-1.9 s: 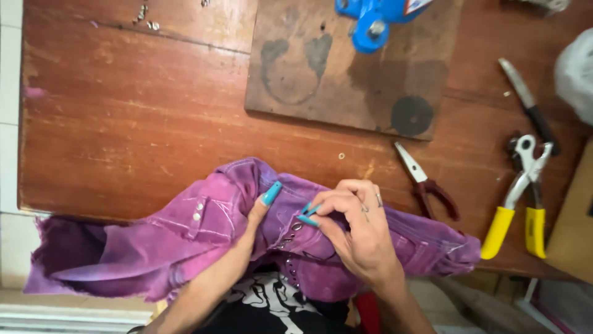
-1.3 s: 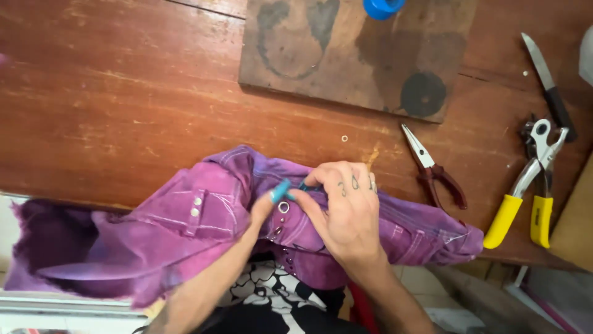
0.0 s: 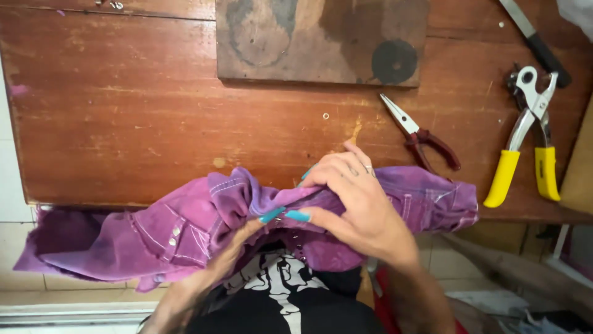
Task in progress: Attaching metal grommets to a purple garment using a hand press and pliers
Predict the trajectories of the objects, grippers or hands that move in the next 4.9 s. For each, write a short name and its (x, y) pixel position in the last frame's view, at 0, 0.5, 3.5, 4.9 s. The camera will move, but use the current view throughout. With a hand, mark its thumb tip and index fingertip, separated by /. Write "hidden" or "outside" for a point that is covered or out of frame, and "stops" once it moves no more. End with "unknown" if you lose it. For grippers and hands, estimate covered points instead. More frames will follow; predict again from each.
purple tie-dye denim garment: (236, 221) (218, 216) (267, 208) (253, 211)
left hand: (237, 224)/(275, 205) (242, 226)/(274, 202) (237, 259)/(260, 192) (222, 212)/(263, 190)
right hand: (296, 212)/(303, 187) (275, 200)/(268, 187) outside outside/(348, 332)

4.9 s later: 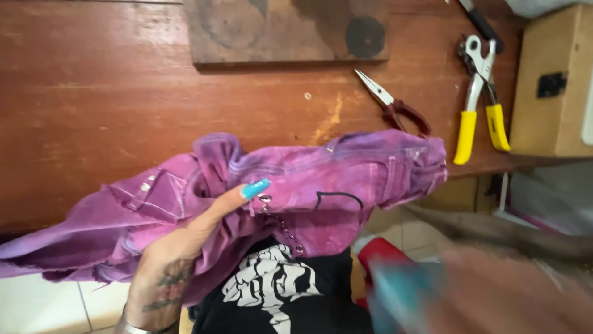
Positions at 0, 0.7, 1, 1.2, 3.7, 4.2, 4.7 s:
purple tie-dye denim garment: (236, 209) (214, 208) (216, 207) (214, 207) (217, 207) (215, 203) (206, 200)
left hand: (202, 216)/(243, 186) (229, 187)/(264, 166) (226, 182)/(265, 166) (227, 187)/(265, 173) (221, 208)/(265, 190) (225, 207)/(266, 183) (234, 187)/(267, 172)
right hand: (416, 309)/(377, 271) (265, 163)/(262, 156) (263, 178)/(260, 163) (260, 172)/(255, 163) (402, 292)/(409, 286) unknown

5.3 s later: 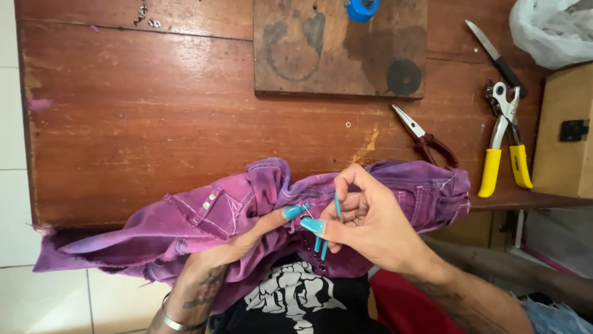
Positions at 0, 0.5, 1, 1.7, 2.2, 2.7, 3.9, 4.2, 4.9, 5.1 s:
purple tie-dye denim garment: (255, 213) (250, 209) (248, 210) (251, 215) (246, 206) (241, 207) (241, 239) (247, 241) (245, 244) (244, 246)
thin sewing needle with thread: (309, 212) (327, 214) (302, 203) (312, 207) (306, 197) (306, 203) (293, 194) (289, 207) (282, 204) (288, 198)
left hand: (268, 210)/(298, 200) (273, 205)/(301, 199) (246, 208)/(287, 203) (254, 204)/(287, 201) (255, 196)/(289, 183) (271, 182)/(302, 171) (298, 204)/(316, 207) (286, 205)/(314, 203) (275, 211)/(307, 197) (278, 211)/(306, 204)
right hand: (312, 227)/(341, 203) (335, 227)/(330, 209) (317, 218)/(315, 212) (316, 212)/(316, 216) (322, 208)/(316, 194) (325, 214)/(324, 220) (311, 209)/(333, 201) (305, 226)/(313, 207) (295, 220)/(293, 200) (295, 216)/(292, 202)

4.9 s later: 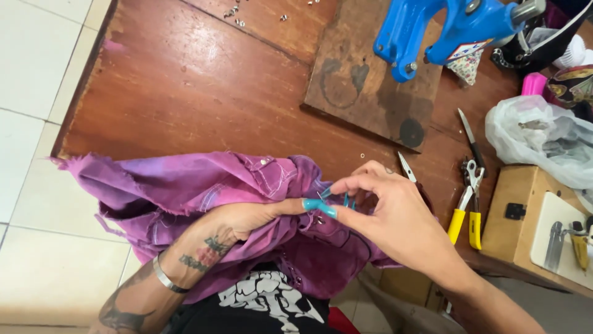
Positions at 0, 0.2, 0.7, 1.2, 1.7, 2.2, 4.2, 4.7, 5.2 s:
purple tie-dye denim garment: (267, 227) (264, 230) (266, 232) (265, 231) (262, 233) (265, 230) (281, 217) (277, 219) (288, 217)
left hand: (310, 201)/(328, 201) (309, 203)/(325, 207) (325, 207)/(329, 206) (312, 205)/(325, 204) (308, 207)/(321, 211) (317, 203)/(336, 208) (317, 195)/(325, 190) (303, 190)/(324, 199) (310, 190)/(341, 195)
right hand: (330, 211)/(329, 195) (326, 210)/(325, 198) (323, 213)/(324, 193) (325, 215)/(328, 199) (315, 218)/(326, 211) (348, 160)/(354, 165) (428, 34)/(415, 56) (473, 185)/(450, 194) (383, 253)/(384, 242)

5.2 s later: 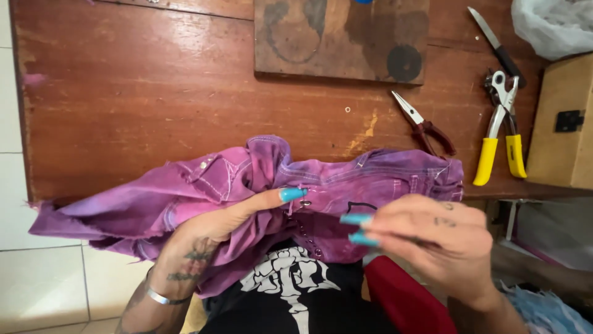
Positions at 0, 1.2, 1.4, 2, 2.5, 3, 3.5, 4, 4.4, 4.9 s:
purple tie-dye denim garment: (255, 218) (249, 197) (248, 196) (258, 200) (255, 197) (248, 197) (252, 197) (251, 198) (246, 229) (254, 205)
thin sewing needle with thread: hidden (311, 187) (310, 190) (320, 198) (315, 198) (310, 213) (312, 213) (309, 212) (306, 211) (306, 165)
left hand: (273, 182)/(313, 177) (243, 202)/(290, 192) (252, 208)/(302, 191) (250, 196)/(305, 191) (261, 170)/(303, 169) (294, 183)/(322, 178) (290, 185)/(318, 185) (277, 194)/(313, 179) (314, 178)/(319, 181) (311, 168)/(319, 169)
right hand: (363, 239)/(361, 227) (315, 197)/(339, 183) (318, 200)/(339, 188) (332, 206)/(351, 197) (331, 209)/(354, 200) (330, 217)/(365, 216) (326, 219)/(359, 219) (325, 208)/(355, 198) (320, 207)/(354, 194) (312, 175)/(333, 166)

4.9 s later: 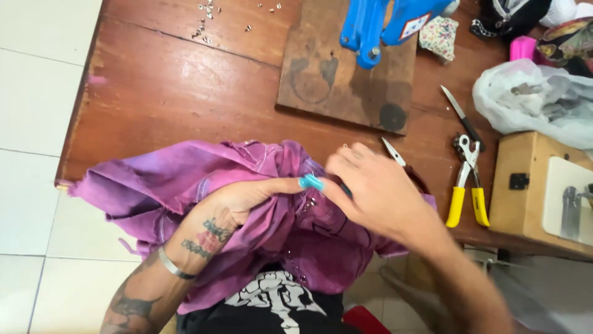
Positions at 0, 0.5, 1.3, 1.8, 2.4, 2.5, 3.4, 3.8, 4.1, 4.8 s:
purple tie-dye denim garment: (259, 212) (256, 216) (260, 202) (261, 192) (264, 191) (263, 192) (259, 185) (262, 187) (260, 188) (260, 206)
thin sewing needle with thread: (313, 175) hidden hidden (322, 204) (321, 200) (320, 198) hidden hidden hidden hidden
left hand: (313, 183)/(317, 189) (307, 180)/(317, 183) (298, 176)/(317, 174) (257, 202)/(306, 198) (256, 197)/(305, 190) (254, 196)/(301, 193) (259, 184)/(302, 179) (271, 173)/(306, 171) (307, 174)/(324, 173) (318, 175)/(320, 173)
right hand: (318, 182)/(334, 179) (318, 136)/(328, 148) (361, 311)/(337, 314) (326, 220)/(358, 208) (326, 215)/(360, 207) (323, 210)/(357, 204) (325, 200)/(338, 194) (328, 199)/(337, 197) (318, 200)/(340, 202) (316, 193)/(335, 170)

